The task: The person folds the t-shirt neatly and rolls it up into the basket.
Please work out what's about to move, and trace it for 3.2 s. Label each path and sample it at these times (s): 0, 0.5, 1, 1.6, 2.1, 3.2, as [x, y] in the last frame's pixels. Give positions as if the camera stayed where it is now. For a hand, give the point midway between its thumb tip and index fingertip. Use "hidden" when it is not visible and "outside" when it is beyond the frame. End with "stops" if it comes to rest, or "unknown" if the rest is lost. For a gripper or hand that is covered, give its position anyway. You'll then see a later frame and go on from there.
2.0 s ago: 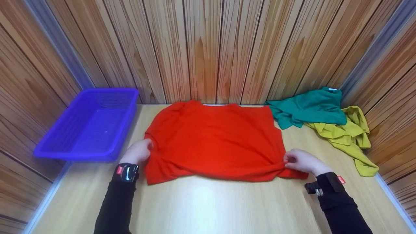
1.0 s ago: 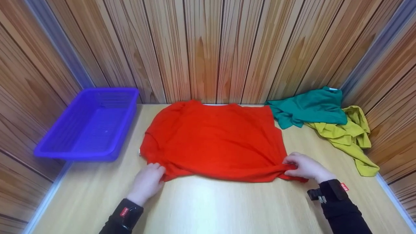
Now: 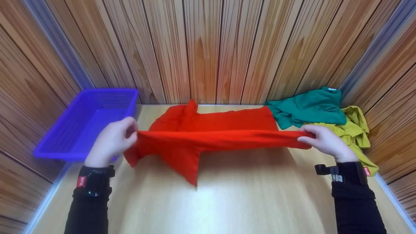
left hand: [140, 134] [168, 133] [186, 174] [178, 163] [161, 125] [161, 148]
right hand: [301, 139] [285, 129] [280, 141] [280, 143] [282, 131] [279, 145]

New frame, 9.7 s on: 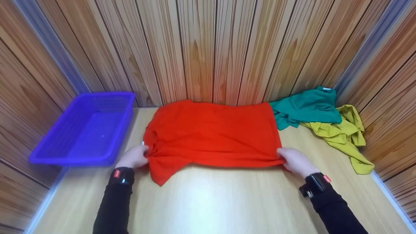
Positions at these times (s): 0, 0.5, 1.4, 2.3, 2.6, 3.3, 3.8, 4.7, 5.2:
red t-shirt: [211, 135] [211, 149] [212, 156] [212, 156] [211, 151] [209, 133] [209, 133] [211, 146] [211, 146]
left hand: [149, 159] [144, 177] [142, 184] [162, 177] [166, 172] [171, 149] [170, 148] [162, 176] [161, 170]
right hand: [285, 162] [293, 179] [291, 187] [274, 182] [275, 172] [265, 148] [267, 147] [281, 175] [282, 172]

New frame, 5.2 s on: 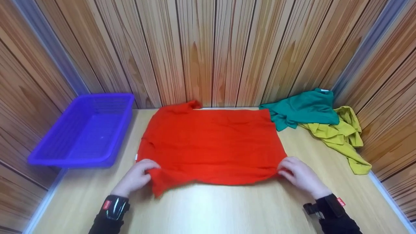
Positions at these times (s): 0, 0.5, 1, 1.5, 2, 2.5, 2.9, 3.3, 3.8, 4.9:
left hand: [160, 171] [162, 143] [160, 156] [161, 166] [159, 158] [144, 152] [136, 152] [129, 159] [124, 172] [123, 159]
right hand: [281, 172] [280, 153] [279, 155] [279, 157] [284, 158] [292, 158] [301, 161] [308, 171] [313, 181] [312, 172]

